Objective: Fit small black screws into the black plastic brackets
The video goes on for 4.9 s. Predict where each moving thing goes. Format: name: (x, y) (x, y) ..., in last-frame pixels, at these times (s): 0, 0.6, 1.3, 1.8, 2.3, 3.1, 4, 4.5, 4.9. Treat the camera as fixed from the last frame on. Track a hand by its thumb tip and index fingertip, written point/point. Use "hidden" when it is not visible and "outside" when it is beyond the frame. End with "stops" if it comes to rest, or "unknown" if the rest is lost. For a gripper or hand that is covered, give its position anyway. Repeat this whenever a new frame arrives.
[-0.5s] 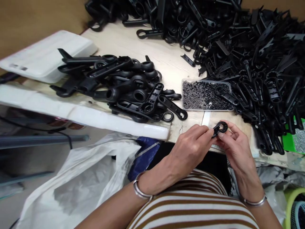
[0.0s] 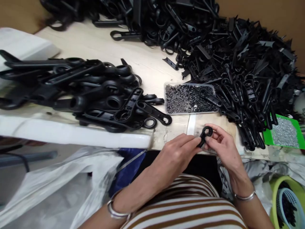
black plastic bracket with ring end: (203, 136) (236, 136) hidden hidden hidden (235, 140) stops
black plastic bracket with ring end: (155, 113) (157, 112) (152, 113) (183, 132) (187, 131) (182, 133) stops
small black screw: hidden hidden hidden hidden hidden hidden (198, 108) (201, 115) (198, 119)
left hand: (202, 147)/(203, 143) (163, 122)/(167, 120) (161, 122)/(168, 124) (181, 130)/(188, 126) (183, 130)/(186, 131) (172, 99)/(175, 109) (190, 106)/(190, 104) (198, 120)/(193, 115) (199, 121)/(196, 117)
right hand: (204, 137)/(203, 126) (238, 133)/(235, 121) (194, 105)/(193, 108) (202, 107)/(198, 107) (189, 105)/(189, 107) (204, 106)/(202, 108) (197, 109)/(198, 105) (202, 121)/(204, 116) (203, 123)/(203, 118)

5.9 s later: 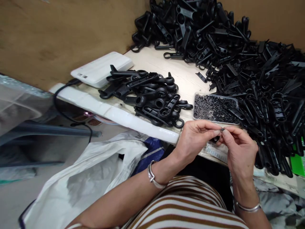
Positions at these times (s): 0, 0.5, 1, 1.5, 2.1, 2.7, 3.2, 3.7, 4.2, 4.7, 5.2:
small black screw: (222, 129) (220, 130) (220, 130) (220, 137) (215, 140) hidden hidden hidden hidden hidden hidden
left hand: (225, 132)/(222, 129) (221, 133)/(224, 132) (218, 131)/(224, 132) (206, 139)/(211, 134) (207, 141)/(210, 140) (207, 142)/(210, 143) (206, 142)/(210, 143) (202, 142)/(213, 143) (204, 146)/(212, 148) (204, 144)/(212, 145) (204, 143)/(212, 145)
right hand: (222, 130)/(224, 129) (222, 132)/(218, 133) (221, 129)/(219, 130) (222, 138)/(220, 140) (217, 144)/(215, 144) (217, 143)/(214, 143) (217, 142)/(216, 146) (217, 141)/(217, 148) (223, 146)/(215, 149) (216, 141)/(218, 149) (220, 145)/(218, 150)

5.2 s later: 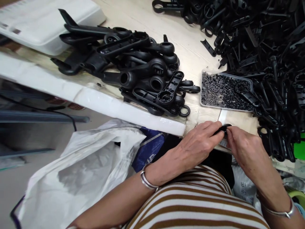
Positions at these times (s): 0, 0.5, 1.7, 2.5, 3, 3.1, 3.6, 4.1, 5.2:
black plastic bracket with ring end: (222, 129) (223, 126) (224, 128) (233, 129) (238, 132) (237, 130) (235, 124) (234, 128) (234, 128)
left hand: (217, 135)/(222, 135) (215, 133)/(220, 139) (218, 137)/(221, 135) (211, 134)/(229, 132) (223, 136)/(233, 130) (223, 134)/(232, 129) (217, 120)/(225, 119) (212, 96)/(215, 103) (231, 90)/(232, 95)
right hand: (230, 135)/(227, 140) (233, 135)/(227, 138) (226, 130)/(228, 137) (238, 134)/(236, 123) (237, 133)/(236, 121) (238, 132)/(237, 120) (238, 115)/(234, 111) (232, 100)/(230, 104) (248, 98)/(245, 99)

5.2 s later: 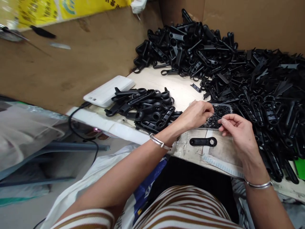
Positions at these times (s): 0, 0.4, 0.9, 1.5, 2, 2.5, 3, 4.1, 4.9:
small black screw: (218, 122) (214, 117) (213, 118) (214, 118) (214, 122) (221, 130) (221, 130) (218, 136) (218, 137)
left hand: (209, 114)/(212, 118) (211, 118)/(216, 120) (210, 122)/(212, 124) (207, 119)/(210, 118) (212, 125)/(215, 130) (219, 133)/(216, 130) (221, 133)/(219, 131) (221, 138)/(219, 135) (219, 140)/(220, 138)
right hand: (219, 119)/(221, 119) (213, 117)/(215, 117) (212, 118)/(214, 117) (213, 119)/(215, 117) (214, 124)/(216, 122) (223, 132)/(222, 129) (223, 133)/(223, 130) (222, 139)/(218, 137) (220, 139)/(218, 140)

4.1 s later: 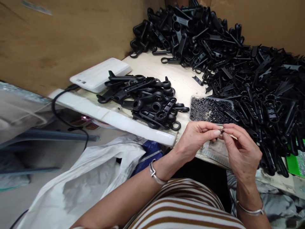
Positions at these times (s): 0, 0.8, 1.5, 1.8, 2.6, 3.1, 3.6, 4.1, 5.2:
black plastic bracket with ring end: hidden hidden (210, 139) (210, 140) (210, 140) (210, 139) (210, 139) (211, 137) (241, 141)
small black screw: (222, 131) (221, 132) (219, 141) (214, 140) hidden hidden hidden hidden hidden
left hand: (225, 133)/(223, 130) (223, 134)/(223, 133) (203, 141)/(207, 140) (202, 143)/(208, 143) (202, 143)/(207, 143) (203, 142)/(207, 143) (206, 144)/(209, 141) (206, 146)/(210, 143) (171, 126)/(172, 127)
right hand: (225, 134)/(222, 132) (223, 134)/(220, 134) (220, 143)/(218, 144) (216, 143)/(214, 143) (215, 141)/(215, 147) (215, 142)/(214, 149) (221, 141)/(227, 133) (212, 137)/(213, 128) (245, 142)/(240, 134)

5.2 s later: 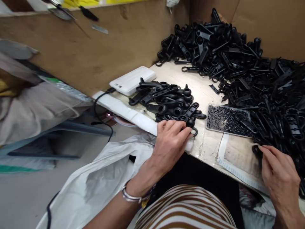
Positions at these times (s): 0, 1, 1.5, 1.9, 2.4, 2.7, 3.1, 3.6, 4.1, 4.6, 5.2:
black plastic bracket with ring end: hidden (190, 131) (217, 141) (222, 144) (222, 149) (224, 147) (227, 147) (228, 150) (225, 147) (222, 146) (222, 146)
left hand: (191, 132)/(191, 133) (188, 128)/(187, 131) (189, 129)/(191, 131) (209, 143)/(214, 142) (214, 143)/(218, 143) (217, 146)/(217, 148) (220, 148)/(219, 151) (219, 151)/(221, 152) (218, 150)/(217, 151) (206, 122)/(207, 129) (208, 123)/(211, 129)
right hand: (262, 156)/(257, 147) (196, 136)/(193, 134) (227, 147)/(223, 147) (232, 148)/(224, 147) (232, 148)/(224, 146) (235, 145)/(228, 142) (234, 150)/(231, 141) (233, 154)/(227, 145) (237, 148)/(233, 144) (228, 124)/(225, 126) (232, 127)/(229, 128)

